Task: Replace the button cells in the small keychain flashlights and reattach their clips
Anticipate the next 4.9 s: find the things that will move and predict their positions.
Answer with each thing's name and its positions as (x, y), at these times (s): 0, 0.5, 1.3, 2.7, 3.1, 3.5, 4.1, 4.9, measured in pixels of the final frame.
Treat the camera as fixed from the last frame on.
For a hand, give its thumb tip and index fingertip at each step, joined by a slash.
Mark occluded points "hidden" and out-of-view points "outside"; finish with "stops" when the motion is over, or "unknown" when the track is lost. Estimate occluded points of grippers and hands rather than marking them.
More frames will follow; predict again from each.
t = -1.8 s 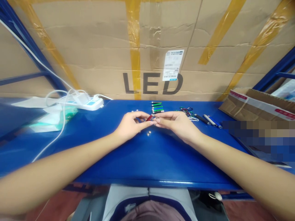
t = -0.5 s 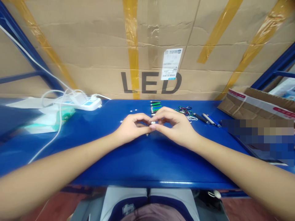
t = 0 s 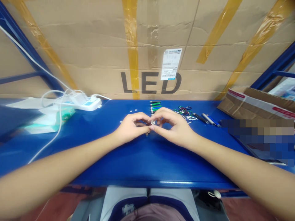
red flashlight body: (150, 123) (148, 124) (146, 117) (149, 122) (148, 121) (145, 118) (147, 118) (147, 119)
button cell: hidden hidden (149, 132) (152, 120) hidden hidden hidden hidden
left hand: (154, 129)/(152, 124) (153, 128)/(153, 126) (152, 122)/(148, 118) (155, 127)/(154, 123) (154, 126)/(153, 121) (152, 122)/(150, 118) stops
right hand: (151, 127)/(150, 123) (155, 126)/(151, 127) (154, 134)/(150, 132) (155, 120)/(152, 120) (156, 121)/(150, 120) (154, 130)/(152, 129) (150, 136)/(149, 136) (151, 135)/(152, 136)

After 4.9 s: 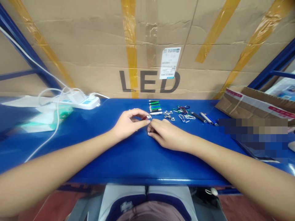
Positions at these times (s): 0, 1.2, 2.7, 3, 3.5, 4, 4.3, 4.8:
red flashlight body: (146, 117) (148, 118) (150, 121) (150, 121) (151, 123) (150, 122) (151, 126) (149, 132)
silver flashlight end cap: hidden hidden (162, 114) (156, 118) (156, 120) (153, 121) (154, 126) (152, 132)
button cell: (148, 133) (150, 115) hidden hidden hidden hidden hidden hidden
left hand: (151, 122)/(149, 117) (153, 124)/(151, 120) (154, 126)/(152, 122) (154, 127)/(153, 122) (156, 128)/(157, 124) (154, 122)/(155, 126) (155, 122)/(153, 132) (157, 127)/(152, 139)
right hand: (149, 133)/(150, 134) (155, 118)/(149, 119) (160, 117)/(162, 114) (153, 124)/(158, 117) (152, 125)/(157, 119) (153, 120)/(157, 121) (155, 126)/(157, 132) (154, 134)/(155, 140)

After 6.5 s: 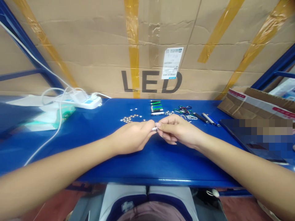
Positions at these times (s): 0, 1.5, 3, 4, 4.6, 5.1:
red flashlight body: (153, 129) hidden (147, 131) (146, 128) (186, 109) (199, 115)
left hand: (153, 133)/(150, 133) (159, 124)/(154, 131) (158, 131)/(153, 134) (155, 130)/(155, 122) (146, 124)/(146, 120) (143, 122)/(145, 121)
right hand: (153, 126)/(161, 136) (155, 123)/(162, 135) (156, 126)/(168, 137) (153, 127)/(156, 125) (190, 114)/(194, 118) (203, 116)/(204, 115)

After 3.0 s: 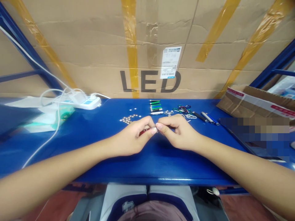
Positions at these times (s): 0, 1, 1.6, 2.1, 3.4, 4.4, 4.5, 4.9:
red flashlight body: (146, 130) (145, 127) (185, 108) (198, 114) hidden hidden hidden (205, 117)
silver flashlight body: (157, 113) (157, 113) (157, 113) (157, 113) (167, 116) (171, 111) (169, 110) (148, 107)
bunch of green and black flashlight bodies: (156, 105) (156, 105) (156, 105) (156, 105) (158, 104) (159, 112) (160, 112) (161, 116)
left hand: (157, 130)/(152, 134) (154, 130)/(154, 122) (145, 124)/(146, 120) (142, 122)/(144, 121) (162, 113)/(160, 98) (165, 121)/(163, 105) (165, 120)/(164, 100) (146, 105)/(144, 113)
right hand: (155, 125)/(167, 136) (152, 126)/(155, 125) (190, 113)/(193, 117) (202, 115)/(203, 114) (171, 117)/(169, 117) (174, 112)/(173, 113) (172, 112)/(171, 113) (154, 119)/(153, 115)

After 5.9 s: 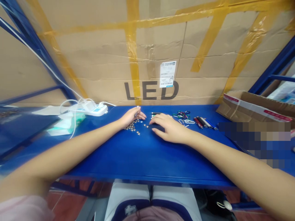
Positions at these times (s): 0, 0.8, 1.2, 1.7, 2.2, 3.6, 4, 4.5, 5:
silver flashlight body: (138, 109) (130, 106) (133, 108) (137, 113) (137, 114) (138, 124) (139, 123) (145, 128) (145, 129)
button cell: hidden hidden hidden hidden hidden (155, 131) (156, 131) (151, 118) (147, 123)
left hand: (141, 106)/(144, 115) (135, 109)/(135, 113) (136, 106)/(139, 111) (140, 115)/(138, 118) (143, 110)/(144, 117) (143, 118)/(140, 123) (144, 118)/(140, 124) (146, 120)/(146, 131) (147, 119)/(146, 134)
right hand: (154, 129)/(149, 126) (149, 135)/(141, 126) (149, 134)/(141, 126) (149, 134)/(142, 127) (154, 132)/(148, 131) (156, 131)/(156, 132) (156, 131)/(156, 132) (151, 119)/(152, 118) (149, 124)/(147, 122)

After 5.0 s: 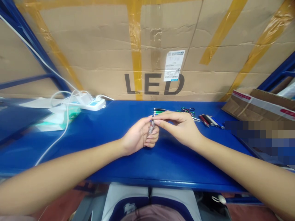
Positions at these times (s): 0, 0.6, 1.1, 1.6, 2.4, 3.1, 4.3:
silver flashlight body: (151, 128) (149, 129) (139, 119) (140, 122) (146, 127) (147, 127) (141, 127)
button cell: hidden hidden hidden (155, 129) (155, 119) hidden hidden
left hand: (152, 115)/(151, 133) (153, 118)/(147, 136) (141, 107)/(140, 122) (144, 113)/(143, 122) (151, 119)/(149, 128) (151, 119)/(148, 128) (148, 119)/(143, 126)
right hand: (156, 122)/(152, 119) (154, 129)/(146, 123) (156, 132)/(148, 131) (157, 130)/(156, 131) (158, 120)/(158, 120) (160, 117)/(153, 116) (159, 129)/(155, 130)

